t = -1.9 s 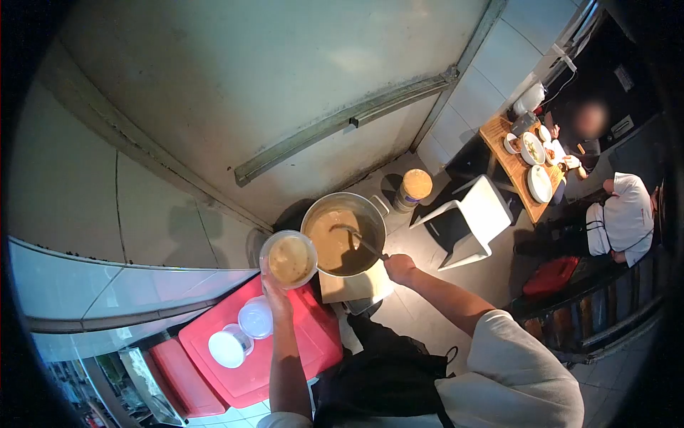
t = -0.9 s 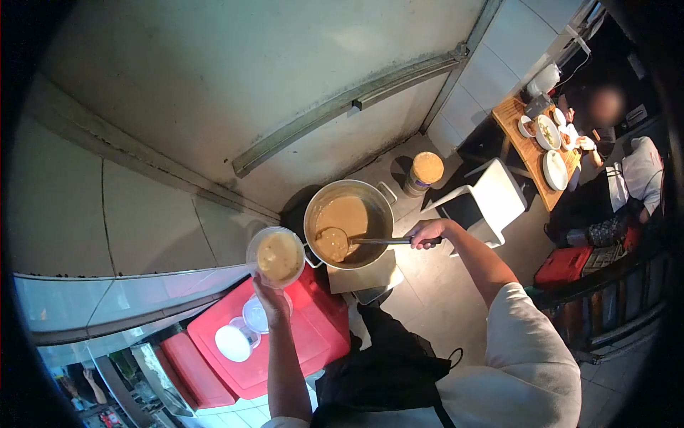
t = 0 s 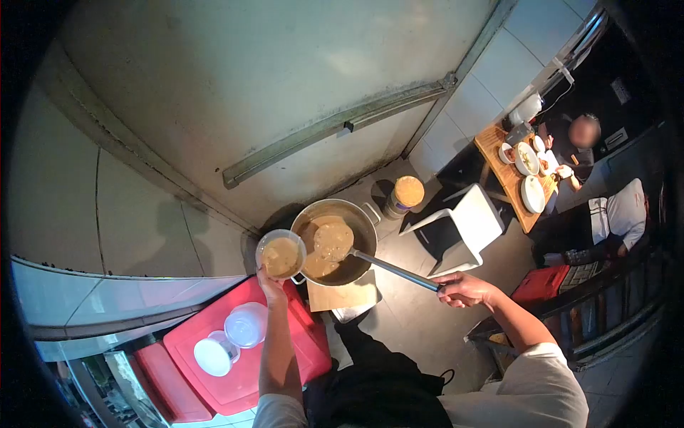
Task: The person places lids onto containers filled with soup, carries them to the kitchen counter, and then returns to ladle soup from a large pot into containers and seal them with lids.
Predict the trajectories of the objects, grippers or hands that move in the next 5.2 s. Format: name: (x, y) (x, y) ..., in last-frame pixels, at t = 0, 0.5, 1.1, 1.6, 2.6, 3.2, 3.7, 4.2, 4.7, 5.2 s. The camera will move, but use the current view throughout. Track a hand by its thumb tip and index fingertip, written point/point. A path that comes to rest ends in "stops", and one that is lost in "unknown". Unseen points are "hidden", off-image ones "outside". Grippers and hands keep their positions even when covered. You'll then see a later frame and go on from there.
long-handled metal ladle: (372, 260) (387, 249) (375, 274) (381, 281) (363, 243) (359, 265) (352, 258) (354, 261) (372, 270) (397, 252)
clear round plastic container: (281, 255) (312, 243) (319, 247) (320, 250) (294, 265) (288, 266) (281, 262) (279, 263) (282, 259) (307, 250)
left hand: (262, 266)/(265, 255) (294, 252)/(291, 244) (295, 255)/(301, 245) (296, 259)/(303, 248) (270, 276)/(279, 261) (263, 278)/(273, 264) (257, 275)/(266, 259) (256, 277)/(264, 262) (260, 273)/(268, 258) (284, 262)/(290, 252)
right hand: (442, 295)/(429, 286) (477, 302)/(459, 286) (444, 347)/(438, 317) (446, 368)/(447, 343) (378, 269)/(380, 271) (385, 277)/(388, 277) (385, 266)/(385, 266) (408, 274)/(398, 273) (430, 302)/(419, 293) (480, 310)/(466, 296)

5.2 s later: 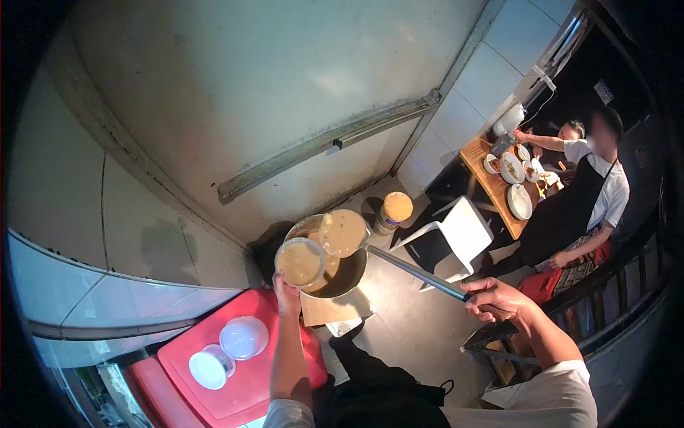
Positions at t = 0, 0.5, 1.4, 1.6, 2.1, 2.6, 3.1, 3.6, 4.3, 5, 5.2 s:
long-handled metal ladle: (387, 257) (377, 267) (371, 279) (373, 279) (378, 272) (379, 271) (376, 257) (330, 275) (339, 272) stops
clear round plastic container: (300, 262) (318, 251) (312, 258) (312, 257) (312, 252) (313, 256) (295, 275) (285, 329) (264, 400) (259, 387) (258, 382)
left hand: (279, 274)/(284, 264) (298, 258)/(298, 252) (289, 263)/(294, 253) (289, 263)/(293, 253) (290, 260)/(294, 250) (289, 262)/(297, 250) (270, 288)/(278, 273) (259, 346)/(264, 329) (243, 410)/(251, 393) (239, 392)/(248, 385) (240, 387)/(249, 381)
right hand: (470, 307)/(455, 295) (452, 330)/(438, 308) (445, 368)/(442, 343) (443, 371)/(441, 345) (441, 369)/(443, 343) (458, 363)/(444, 340) (409, 300)/(401, 289) (351, 290)/(350, 290) (283, 394)/(275, 372) (274, 383)/(268, 365) (270, 379)/(267, 361)

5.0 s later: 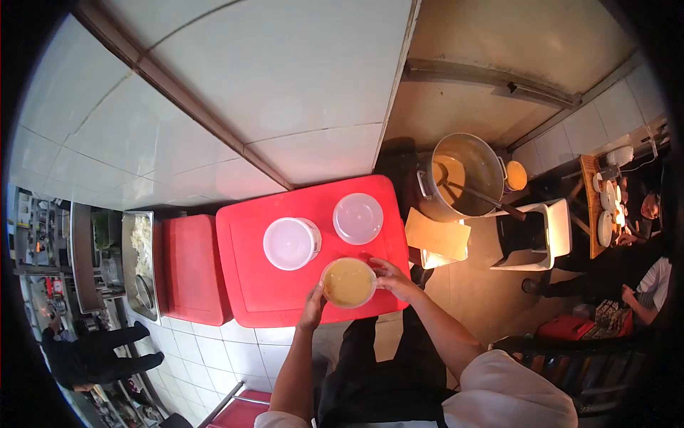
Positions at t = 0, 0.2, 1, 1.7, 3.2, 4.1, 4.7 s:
stack of translucent plastic lids: (289, 244) (289, 244) (289, 244) (289, 244) outside (499, 420) outside
left hand: (319, 282)/(331, 278) (319, 277)/(330, 274) (299, 275)/(308, 273) (268, 259)/(265, 259) outside/(392, 427) outside outside
right hand: (375, 281)/(372, 260) (372, 276)/(369, 257) (374, 270)/(380, 256) (412, 296)/(411, 294) (491, 417)/(429, 390) (528, 410)/(497, 414) outside

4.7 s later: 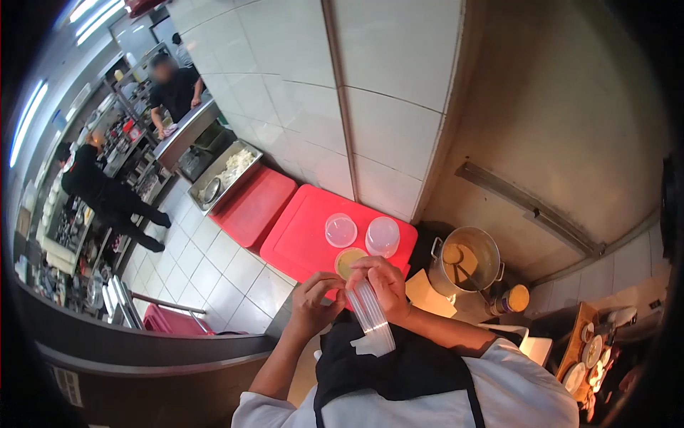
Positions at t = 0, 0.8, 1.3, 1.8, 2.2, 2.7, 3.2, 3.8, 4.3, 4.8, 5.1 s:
stack of translucent plastic lids: (371, 317) (375, 306) (340, 231) stops
translucent round plastic lid: hidden (339, 316) (276, 314) (288, 280) (343, 266) (354, 269) (353, 270) (350, 267) stops
left hand: (340, 291)/(339, 286) (314, 300)/(311, 292) (254, 307)/(252, 307) (269, 268)/(268, 268) (331, 267)/(331, 261) (337, 258)/(334, 258) (336, 263)/(335, 264) (340, 265)/(336, 253) (326, 257)/(325, 250) (364, 238)/(366, 236) (363, 231)/(367, 236)
right hand: (371, 273)/(353, 266) (379, 248)/(356, 257) (351, 194)/(354, 209) (351, 197)/(357, 203) (354, 250)/(351, 251) (371, 256)/(371, 255) (364, 257)/(369, 247) (341, 259)/(345, 242) (340, 260)/(349, 244) (368, 229)/(390, 209) (371, 224)/(397, 203)

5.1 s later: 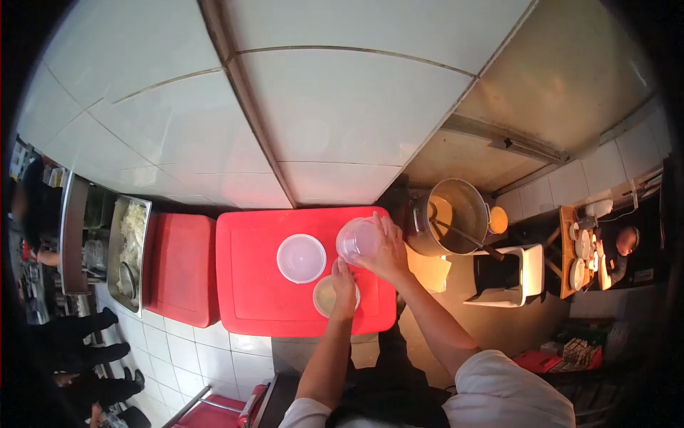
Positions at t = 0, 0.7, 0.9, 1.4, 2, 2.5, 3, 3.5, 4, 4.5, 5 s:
long-handled metal ladle: (463, 235) (463, 235) (463, 235) (474, 235) (494, 233) (464, 221) (457, 222) (452, 222) (463, 227) (480, 231) (488, 240)
clear round plastic container: (360, 241) (390, 284) (382, 305) (402, 303) (411, 278) (383, 273) (400, 194) (400, 195) (394, 197) (402, 196) (397, 202)
left hand: (341, 260)/(345, 259) (382, 279)/(386, 270) (387, 305)/(389, 294) (426, 312)/(415, 295) (438, 283)/(427, 276) (401, 279)/(396, 273) (411, 194)/(406, 202) (409, 195)/(411, 199) (400, 198)/(402, 203) (408, 193)/(398, 197) (403, 194)/(395, 198)
right hand: (357, 256)/(380, 213) (421, 285)/(413, 257) (452, 270)/(447, 262) (489, 253)/(486, 256) (495, 250)/(491, 254) (451, 230)/(456, 233) (450, 245)/(459, 241) (454, 254)/(458, 242) (481, 260)/(472, 250) (511, 266)/(499, 255) (519, 279)/(509, 268)

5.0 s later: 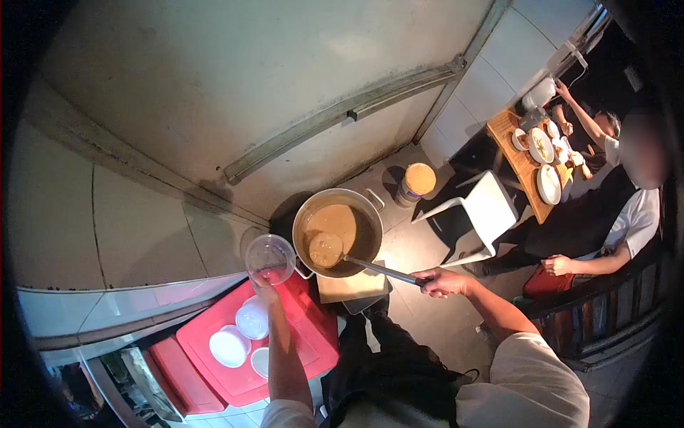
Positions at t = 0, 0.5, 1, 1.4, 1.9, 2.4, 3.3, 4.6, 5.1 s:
long-handled metal ladle: (366, 264) (396, 256) (406, 273) (403, 278) (386, 266) (352, 244) (334, 263) (361, 262) (382, 253)
clear round plastic container: (270, 260) (310, 249) (340, 233) (335, 239) (296, 232) (271, 233) (276, 239) (275, 244) (289, 240)
left hand: (251, 271)/(257, 268) (288, 252)/(292, 255) (313, 232)/(321, 236) (306, 242)/(310, 236) (267, 243)/(281, 236) (256, 252)/(267, 246) (259, 259)/(268, 248) (254, 258)/(264, 249) (267, 253)/(274, 246)
right hand: (426, 293)/(412, 280) (477, 311)/(461, 284) (473, 344)/(465, 310) (469, 356)/(469, 331) (450, 338)/(438, 336) (354, 278)/(360, 265) (357, 295)/(359, 286) (428, 284)/(416, 273) (471, 303)/(456, 282)

